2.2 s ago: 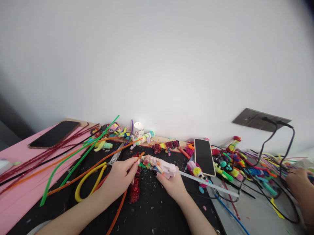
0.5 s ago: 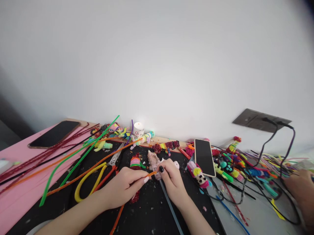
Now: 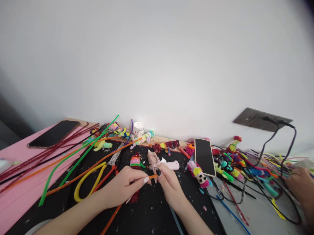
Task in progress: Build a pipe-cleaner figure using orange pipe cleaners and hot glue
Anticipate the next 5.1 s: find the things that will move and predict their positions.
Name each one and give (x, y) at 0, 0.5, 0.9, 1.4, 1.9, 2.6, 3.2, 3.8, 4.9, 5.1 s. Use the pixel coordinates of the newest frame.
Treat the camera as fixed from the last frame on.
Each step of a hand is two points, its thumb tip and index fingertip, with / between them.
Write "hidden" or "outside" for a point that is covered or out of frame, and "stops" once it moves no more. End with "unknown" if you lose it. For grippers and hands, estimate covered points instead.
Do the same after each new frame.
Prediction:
orange pipe cleaner: (119, 208) (120, 208) (119, 208) (119, 209) (119, 209) (120, 210) (120, 212) (122, 211) (177, 187) (187, 176)
left hand: (148, 177)/(148, 189) (148, 178)/(147, 190) (147, 179)/(146, 191) (146, 180)/(143, 192) (148, 180)/(144, 193) (149, 181)/(147, 192) (150, 182)/(147, 196) (150, 182)/(147, 194) (146, 165)/(144, 168) (148, 167)/(148, 166)
right hand: (158, 170)/(155, 184) (158, 173)/(157, 185) (157, 176)/(156, 185) (155, 176)/(157, 186) (155, 176)/(156, 186) (155, 174)/(155, 188) (154, 176)/(154, 191) (157, 172)/(155, 187) (153, 175)/(153, 184) (161, 166)/(158, 182)

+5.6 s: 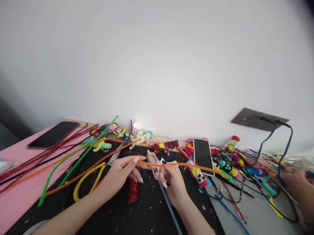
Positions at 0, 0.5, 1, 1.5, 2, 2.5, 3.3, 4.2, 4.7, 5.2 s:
orange pipe cleaner: (182, 164) (181, 163) (174, 162) (173, 162) (174, 162) (174, 162) (182, 167) (181, 165) (184, 164) (179, 163)
left hand: (139, 157)/(145, 159) (129, 149)/(131, 151) (139, 165)/(138, 153) (139, 168)/(143, 163) (140, 170)/(143, 167) (143, 175)/(147, 170) (140, 166)/(141, 156) (142, 171)/(144, 160) (140, 171)/(144, 161) (143, 179)/(153, 172)
right hand: (163, 161)/(161, 179) (170, 159)/(171, 170) (166, 160)/(168, 171) (164, 162)/(165, 174) (163, 162)/(165, 174) (165, 161)/(167, 177) (163, 161)/(164, 175) (159, 164)/(158, 177) (158, 165)/(158, 178) (157, 170)/(161, 182)

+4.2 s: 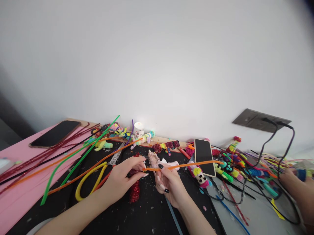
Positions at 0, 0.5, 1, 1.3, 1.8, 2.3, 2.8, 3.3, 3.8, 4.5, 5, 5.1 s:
orange pipe cleaner: (183, 166) (186, 164) (180, 163) (186, 167) (180, 172) (171, 171) (166, 171) (163, 188) (138, 197) (144, 204) stops
left hand: (143, 171)/(146, 160) (142, 171)/(145, 161) (144, 179)/(154, 172) (143, 170)/(146, 158) (147, 176)/(149, 180) (145, 173)/(139, 193) (142, 168)/(139, 187) (138, 162)/(126, 186) (134, 168)/(113, 181) (144, 182)/(123, 193) (143, 185)/(123, 194) (144, 185)/(124, 195)
right hand: (160, 164)/(159, 177) (159, 165)/(160, 178) (159, 170)/(163, 183) (162, 163)/(162, 176) (158, 169)/(151, 186) (156, 170)/(150, 183) (155, 171)/(147, 180) (170, 174)/(162, 157) (171, 171)/(163, 155) (156, 175)/(157, 171) stops

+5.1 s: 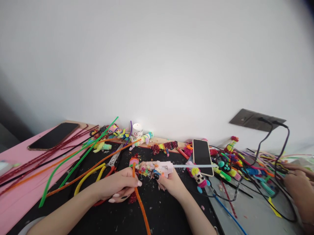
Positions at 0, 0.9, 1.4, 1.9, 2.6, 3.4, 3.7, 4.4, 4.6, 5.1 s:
orange pipe cleaner: (141, 205) (141, 205) (141, 205) (139, 206) (138, 206) (137, 202) (137, 200) (137, 199) (138, 200) (136, 202)

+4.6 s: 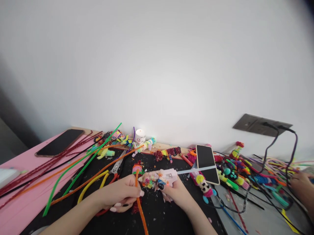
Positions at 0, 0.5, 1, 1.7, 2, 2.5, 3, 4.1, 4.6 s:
orange pipe cleaner: (141, 210) (139, 212) (141, 210) (140, 210) (139, 211) (139, 211) (138, 210) (136, 206) (165, 189)
left hand: (144, 194)/(125, 202) (145, 199)/(125, 206) (145, 195)/(125, 203) (144, 196)/(125, 202) (144, 197)/(125, 203) (144, 198)/(125, 204) (143, 201)/(124, 204) (141, 182)/(117, 193) (143, 167)/(138, 188)
right hand: (158, 184)/(159, 179) (160, 182)/(161, 182) (158, 184)/(158, 180) (158, 185)/(160, 181) (158, 183)/(159, 180) (158, 185)/(160, 181) (160, 181)/(161, 177) (173, 181)/(160, 165) (149, 194)/(155, 184)

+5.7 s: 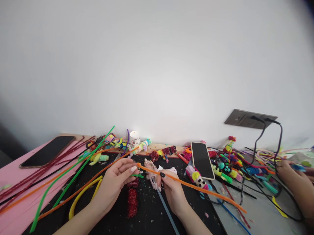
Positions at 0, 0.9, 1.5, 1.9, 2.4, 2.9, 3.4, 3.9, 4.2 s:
orange pipe cleaner: (185, 183) (189, 174) (193, 178) (190, 175) (188, 177) (190, 178) (192, 176) (200, 183) (195, 181)
left hand: (137, 166)/(133, 162) (143, 175)/(138, 169) (143, 176)/(141, 166) (143, 177)/(139, 173) (144, 179)/(138, 166) (143, 177)/(138, 166) (143, 182)/(140, 170) (144, 186)/(148, 179) (143, 183)/(143, 173)
right hand: (162, 173)/(159, 188) (156, 176)/(159, 185) (161, 172)/(160, 184) (160, 172)/(160, 185) (157, 175)/(156, 189) (156, 176)/(155, 189) (157, 176)/(157, 191) (152, 181)/(154, 197) (156, 175)/(155, 189)

